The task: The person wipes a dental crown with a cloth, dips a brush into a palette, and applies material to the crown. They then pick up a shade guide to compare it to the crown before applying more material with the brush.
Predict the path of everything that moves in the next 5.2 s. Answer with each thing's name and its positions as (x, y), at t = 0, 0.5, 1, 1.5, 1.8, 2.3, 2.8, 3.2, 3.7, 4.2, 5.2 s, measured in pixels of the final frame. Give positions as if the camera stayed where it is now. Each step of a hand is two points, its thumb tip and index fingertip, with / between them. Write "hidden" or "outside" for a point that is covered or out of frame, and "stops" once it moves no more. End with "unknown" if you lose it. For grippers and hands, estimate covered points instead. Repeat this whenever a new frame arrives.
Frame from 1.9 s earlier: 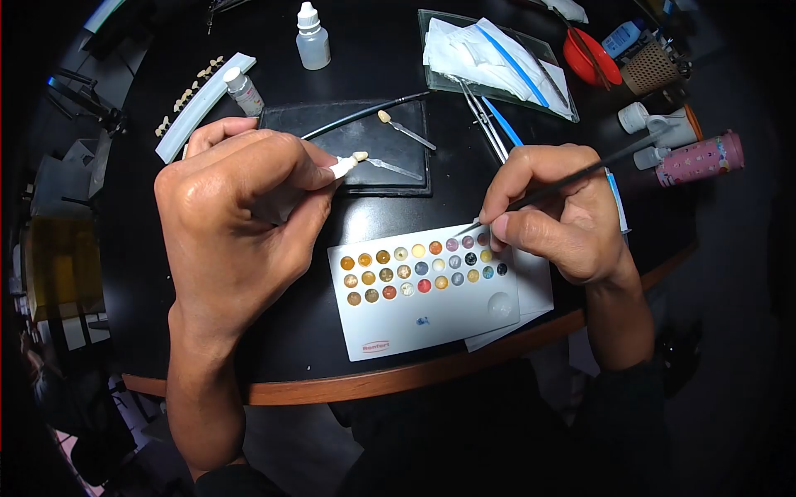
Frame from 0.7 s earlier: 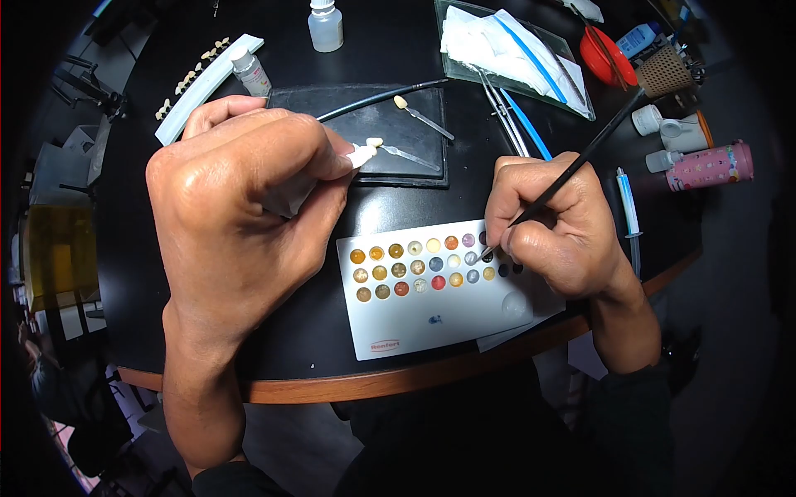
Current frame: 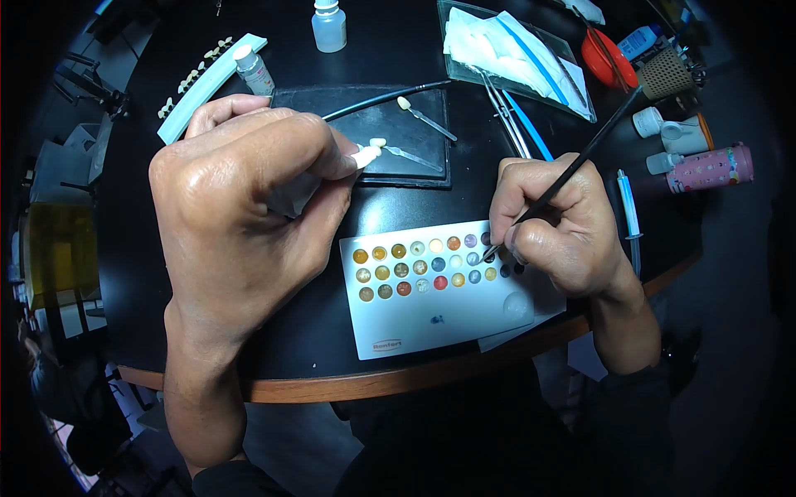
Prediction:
thin black paintbrush: (565, 176) (583, 203) (595, 260) (589, 266) (587, 268) (587, 270) (586, 278) (589, 279) (611, 274) (601, 281) (600, 284)
white dental crown on a holder: (367, 155) (411, 188) (434, 226) (440, 237) (440, 239) (442, 242) (443, 242) (444, 243) (448, 237) (449, 243) (450, 247)
crumpled white wiping cloth: (294, 199) (315, 226) hidden hidden hidden hidden hidden hidden hidden hidden hidden
left hand: (325, 169)/(321, 177) (359, 208)/(379, 206) (397, 235)/(407, 234) (407, 246)/(409, 241) (408, 248)/(411, 243) (406, 252)/(414, 245) (408, 251)/(416, 244) (413, 251)/(417, 242) (421, 251)/(423, 237) (418, 254)/(420, 241) (418, 259)/(420, 249)
right hand: (512, 230)/(510, 241) (531, 216)/(534, 196) (513, 249)/(535, 249) (505, 256)/(533, 261) (503, 257)/(531, 262) (502, 263)/(529, 264) (504, 271)/(533, 272) (506, 271)/(536, 273) (545, 267)/(552, 261) (523, 270)/(546, 273) (520, 272)/(545, 277)

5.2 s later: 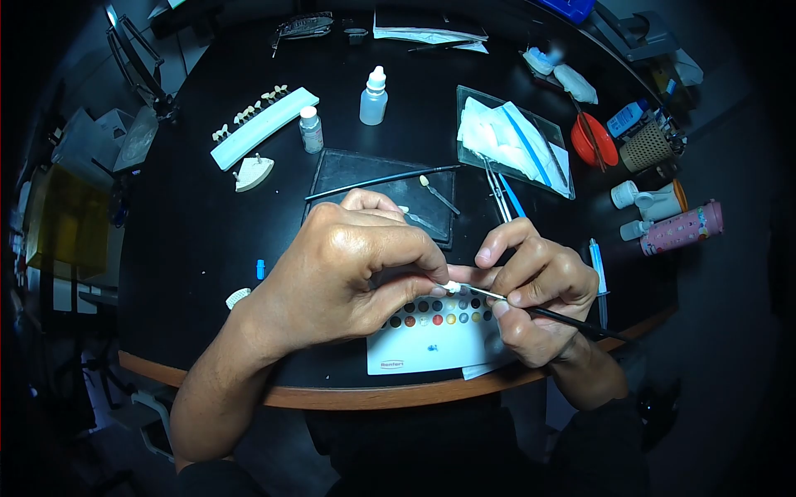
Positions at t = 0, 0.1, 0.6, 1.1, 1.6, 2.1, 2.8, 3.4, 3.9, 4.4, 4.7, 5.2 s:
left hand: (429, 294)/(432, 286) (426, 295)/(431, 290) (424, 302)/(437, 309) (423, 302)/(437, 308) (420, 300)/(436, 306) (422, 302)/(434, 303) (426, 301)/(433, 301) (446, 296)/(438, 285) (446, 298)/(439, 287) (443, 300)/(438, 289) (425, 302)/(436, 309) (423, 306)/(437, 311)

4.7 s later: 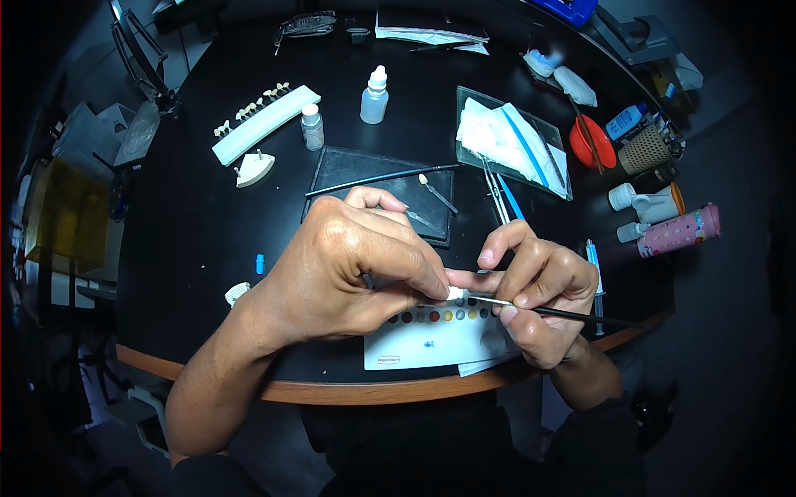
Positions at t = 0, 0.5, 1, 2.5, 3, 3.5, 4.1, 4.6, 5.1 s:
thin black paintbrush: (555, 312) (553, 315) (553, 314) (503, 345) (551, 311) (549, 300) (543, 319) stops
white dental crown on a holder: (454, 293) (453, 295) (454, 296) (445, 267) (446, 274) (448, 294) stops
left hand: (423, 298)/(433, 304) (420, 301)/(434, 306) (421, 303)/(435, 308) (429, 280)/(423, 269) (417, 283)/(427, 281) (426, 302)/(434, 294) (419, 305)/(438, 303) stops
right hand: (507, 304)/(521, 310) (501, 307)/(516, 311) (502, 308)/(514, 311) (453, 350)/(462, 335) (504, 308)/(515, 297) (501, 298)/(514, 300) (496, 318)/(512, 317) (494, 316)/(509, 318) unknown

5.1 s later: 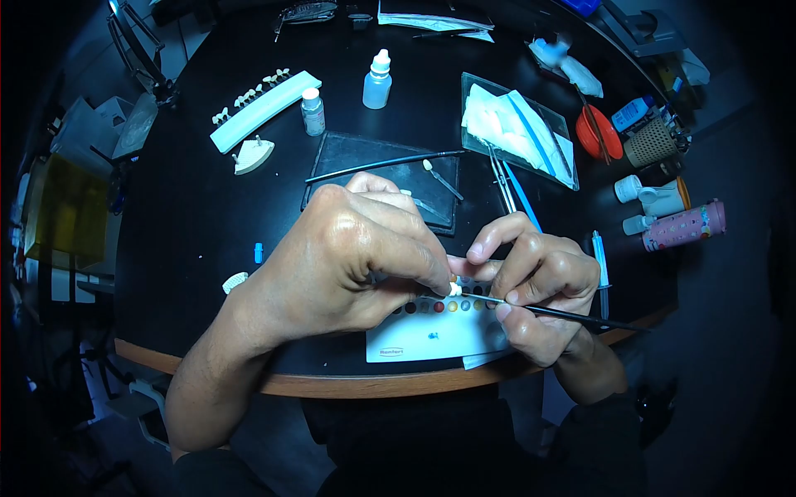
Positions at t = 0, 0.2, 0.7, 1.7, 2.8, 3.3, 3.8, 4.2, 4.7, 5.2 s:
left hand: (427, 298)/(445, 295) (425, 296)/(446, 294) (426, 298)/(445, 295) (423, 298)/(446, 294) (443, 287)/(443, 277) stops

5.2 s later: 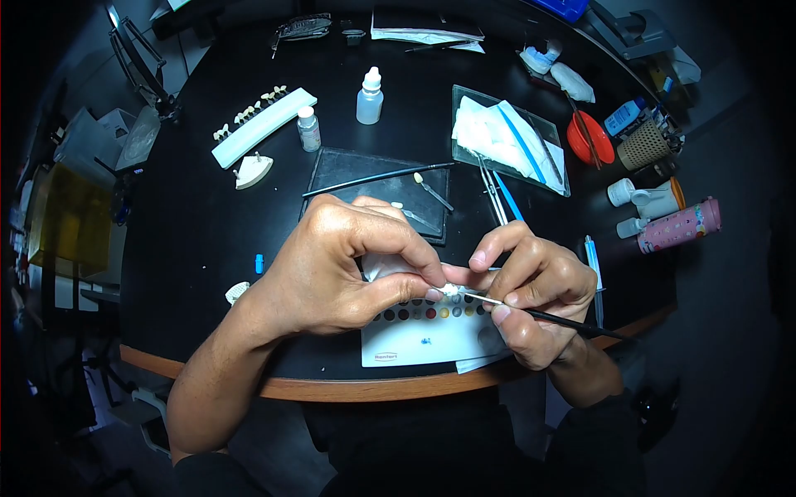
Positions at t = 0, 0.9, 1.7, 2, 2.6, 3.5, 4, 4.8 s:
thin black paintbrush: (546, 317) (553, 306) (550, 311) (551, 312) (553, 307) (572, 286) (563, 288) (566, 356)
white dental crown on a holder: (449, 290) (448, 297) (448, 299) (448, 298) (449, 297) (432, 225) (433, 228) (424, 218)
crumpled white wiping cloth: (383, 266) (374, 276) (372, 279) (373, 278) (377, 272) hidden hidden (361, 246)
left hand: (430, 298)/(428, 285) (417, 305)/(430, 301) (410, 304)/(429, 305) (412, 305)/(427, 305) (426, 300)/(429, 296) (411, 241)/(423, 243) (405, 243)/(418, 242) (395, 227)/(410, 233)
right hand: (495, 310)/(511, 314) (506, 302)/(516, 307) (502, 308)/(510, 310) (500, 309)/(512, 311) (509, 308)/(515, 307) (519, 262)/(532, 269) (504, 266)/(521, 267) (521, 350)/(524, 348)

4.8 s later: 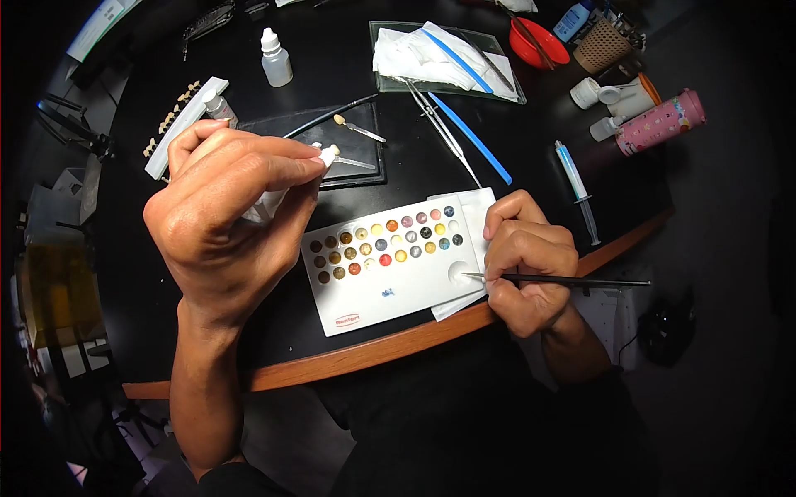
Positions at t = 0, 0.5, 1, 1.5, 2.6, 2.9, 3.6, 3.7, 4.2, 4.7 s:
thin black paintbrush: (557, 280) (550, 280) (548, 281) (557, 261) (506, 170) (513, 180) (516, 198) (516, 201) (519, 209) (519, 208)
white dental crown on a holder: (328, 154) (330, 156) (333, 157) (337, 161) (371, 201) stops
crumpled white wiping cloth: (265, 206) (265, 207) (269, 208) (276, 218) hidden hidden hidden hidden hidden hidden
left hand: (302, 174)/(311, 174) (301, 176)/(310, 177) (304, 175)/(313, 176) (314, 180)/(317, 183) (339, 211)/(347, 210) (343, 211)/(345, 209) stops
right hand: (502, 281)/(504, 279) (496, 281)/(499, 279) (495, 282)/(496, 280) (498, 263)/(502, 256) (425, 190)/(461, 179) (438, 195)/(462, 193) (440, 204)/(458, 199) (440, 206)/(455, 200) (437, 207)/(457, 208) (438, 205)/(459, 209)

